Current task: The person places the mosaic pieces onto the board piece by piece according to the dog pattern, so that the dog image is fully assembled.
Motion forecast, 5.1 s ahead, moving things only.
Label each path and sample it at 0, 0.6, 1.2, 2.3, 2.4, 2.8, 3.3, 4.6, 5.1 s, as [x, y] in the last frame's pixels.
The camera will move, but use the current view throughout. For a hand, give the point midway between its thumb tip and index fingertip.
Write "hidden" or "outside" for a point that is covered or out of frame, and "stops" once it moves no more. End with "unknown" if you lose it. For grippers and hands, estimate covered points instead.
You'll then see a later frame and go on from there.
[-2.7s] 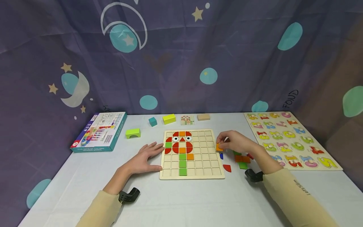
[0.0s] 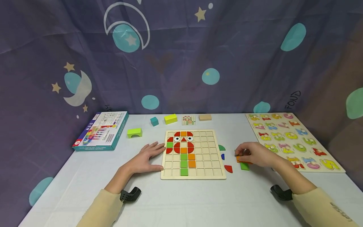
orange square tile: [240, 159] [239, 159] [228, 154] [198, 157] stops
orange square tile: [248, 161] [248, 161] [248, 161] [248, 161] [248, 161] [248, 161] [248, 161] [243, 155] [220, 156]
right hand: [241, 159] [241, 161] [231, 153] [202, 156] [202, 156] [211, 151] [236, 153] [246, 155] [225, 155]

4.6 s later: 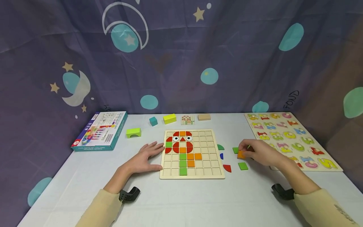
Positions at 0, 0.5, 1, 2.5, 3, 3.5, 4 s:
orange square tile: [242, 154] [219, 156] [199, 160] [199, 163] stops
teal quarter-circle tile: [221, 148] [221, 148] [221, 148] [221, 148] [220, 147] [221, 148] [208, 156]
right hand: [245, 154] [223, 155] [204, 159] [225, 147] [224, 149] [225, 146] [212, 154]

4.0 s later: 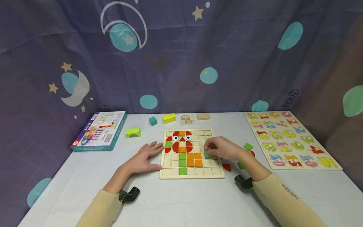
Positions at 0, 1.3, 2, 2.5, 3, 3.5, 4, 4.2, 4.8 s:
green square tile: hidden hidden [236, 149] [229, 151] [211, 158] [207, 162] stops
right hand: [212, 153] [231, 148] [239, 151] [234, 150] [215, 158] [211, 161] [211, 162] [213, 160] [231, 158]

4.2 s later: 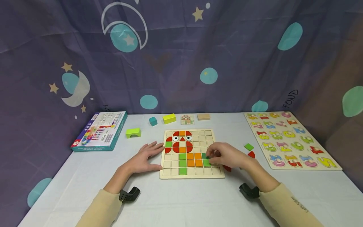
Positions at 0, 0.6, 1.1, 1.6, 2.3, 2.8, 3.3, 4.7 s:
green square tile: [243, 166] [243, 166] [243, 166] [242, 165] [230, 168] [209, 168] [208, 171] [208, 171]
right hand: [213, 161] [231, 158] [244, 165] [246, 168] [233, 166] [213, 167] [212, 170] [243, 143]

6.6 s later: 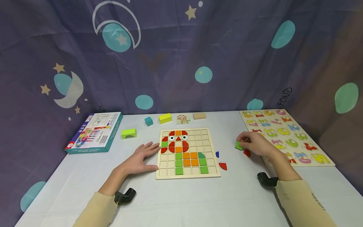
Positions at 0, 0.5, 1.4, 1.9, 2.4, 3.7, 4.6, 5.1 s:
red quarter-circle tile: [247, 153] [247, 153] [247, 152] [242, 151] [218, 142] [191, 137] stops
right hand: [243, 144] [247, 146] [251, 154] [245, 151] [222, 141] [194, 137] [223, 137] [236, 143]

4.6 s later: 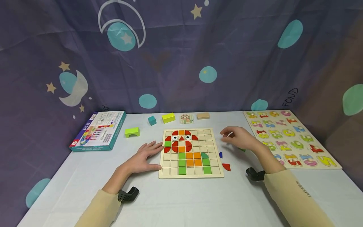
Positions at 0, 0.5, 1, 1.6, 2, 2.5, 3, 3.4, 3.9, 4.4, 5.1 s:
green square tile: [242, 149] [242, 149] [242, 147] [242, 148] [241, 148] [230, 146] [208, 141] [197, 142] stops
right hand: [226, 138] [240, 144] [245, 147] [246, 149] [245, 149] [235, 145] [213, 140] [202, 140] [199, 142] [212, 144] [228, 160]

